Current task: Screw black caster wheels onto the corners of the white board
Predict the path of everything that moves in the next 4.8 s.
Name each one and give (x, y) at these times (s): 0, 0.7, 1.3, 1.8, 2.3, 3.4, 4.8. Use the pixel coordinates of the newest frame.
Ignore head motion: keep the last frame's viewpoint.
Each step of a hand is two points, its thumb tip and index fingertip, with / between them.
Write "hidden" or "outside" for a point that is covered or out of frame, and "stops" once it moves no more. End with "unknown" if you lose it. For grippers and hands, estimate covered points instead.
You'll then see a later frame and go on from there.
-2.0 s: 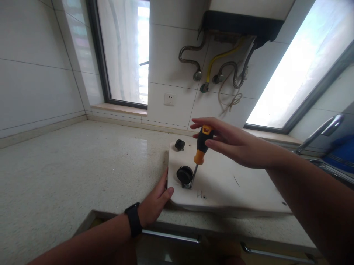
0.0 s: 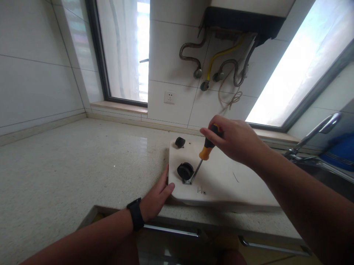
yellow and black screwdriver: (206, 150) (209, 151) (209, 152) (205, 152) (197, 152) (213, 154) (200, 150)
left hand: (172, 182)/(170, 162) (172, 183)/(170, 163) (173, 183)/(170, 162) (183, 207)/(171, 161) stops
right hand: (199, 132)/(207, 133) (206, 136)/(205, 130) (202, 138)/(209, 135) (198, 139)/(211, 134) (192, 149)/(195, 134) (209, 139)/(225, 136) (189, 137)/(201, 126)

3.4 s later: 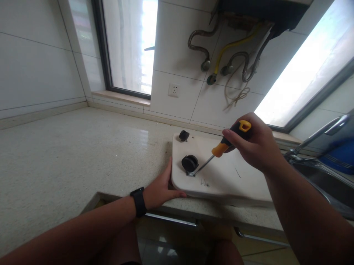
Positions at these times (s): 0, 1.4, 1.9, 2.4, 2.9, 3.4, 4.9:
yellow and black screwdriver: (222, 147) (209, 142) (212, 144) (207, 145) (212, 144) (203, 138) (210, 127)
black caster wheel: (190, 163) (190, 163) (190, 163) (190, 163) (192, 165) (189, 162) (191, 153)
right hand: (220, 132)/(236, 130) (199, 129)/(210, 118) (213, 136)/(215, 122) (197, 134)/(210, 122) (211, 134)/(203, 118) (199, 131)/(195, 119) (211, 127)/(213, 121)

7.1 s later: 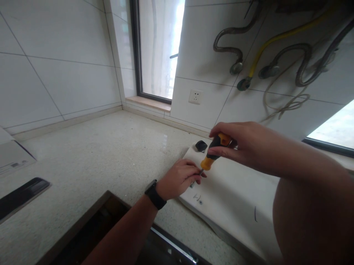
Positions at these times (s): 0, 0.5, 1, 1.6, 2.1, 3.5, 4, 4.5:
yellow and black screwdriver: (210, 158) (211, 159) (207, 156) (208, 157) (206, 155) (202, 160) (200, 158) hidden
left hand: (200, 176)/(203, 184) (200, 177)/(205, 181) (198, 175)/(202, 183) (197, 175)/(203, 182) (200, 177)/(204, 181) (196, 179)/(202, 181) (197, 178)/(203, 180) (182, 174)/(187, 159)
right hand: (209, 149)/(215, 144) (211, 153)/(213, 148) (218, 148)/(206, 139) (212, 153)/(207, 138) (211, 146)/(207, 142) (204, 155)/(196, 137) (197, 150)/(200, 140) unknown

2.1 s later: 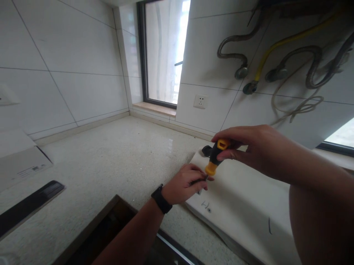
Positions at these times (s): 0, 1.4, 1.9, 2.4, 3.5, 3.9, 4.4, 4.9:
yellow and black screwdriver: (213, 162) (210, 167) (207, 165) hidden (205, 165) (199, 162) (200, 164) (201, 165)
left hand: (207, 184)/(212, 188) (203, 186)/(210, 188) (204, 185)/(211, 187) (189, 180)/(194, 164) (187, 182)/(193, 167) (187, 178)/(193, 172) (201, 180)/(201, 180) (200, 179)/(202, 179)
right hand: (218, 153)/(214, 148) (212, 162)/(202, 144) (205, 157)/(207, 147) unknown

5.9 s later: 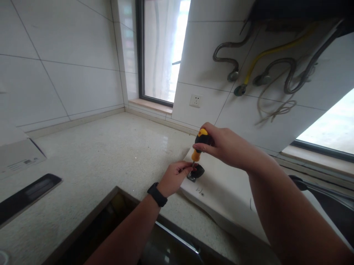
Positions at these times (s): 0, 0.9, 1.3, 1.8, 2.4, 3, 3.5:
yellow and black screwdriver: (197, 152) (221, 163) (217, 163) (217, 164) (218, 170) (213, 171) (218, 170)
black caster wheel: (197, 172) (196, 172) (194, 172) (195, 173) (199, 180) (200, 178) (197, 178)
left hand: (193, 168)/(198, 165) (185, 176)/(194, 167) (184, 177)/(189, 167) (183, 178)/(190, 168) (198, 180)/(205, 177) (211, 184)/(210, 184) (207, 183)/(207, 179)
right hand: (193, 145)/(202, 140) (228, 150)/(234, 146) (222, 151)/(228, 147) (214, 149)/(227, 144) (218, 160)/(224, 152) (223, 164)/(214, 142) (217, 157)/(230, 151)

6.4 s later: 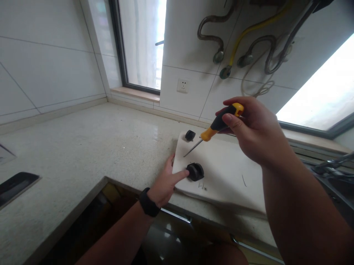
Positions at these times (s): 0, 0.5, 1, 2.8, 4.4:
yellow and black screwdriver: (211, 132) (191, 143) (190, 145) (196, 150) (233, 175)
black caster wheel: (195, 172) (197, 180) (195, 179) (193, 181) (193, 181)
white board: (235, 174) (230, 175) stops
left hand: (188, 170)/(181, 153) (188, 183)/(172, 159) (186, 184)/(171, 159) (177, 180)/(172, 158) (181, 181)/(190, 172)
right hand: (221, 115)/(222, 105) (196, 127)/(193, 114) (198, 131)/(194, 117) (199, 145)/(203, 135) (255, 183)/(245, 181)

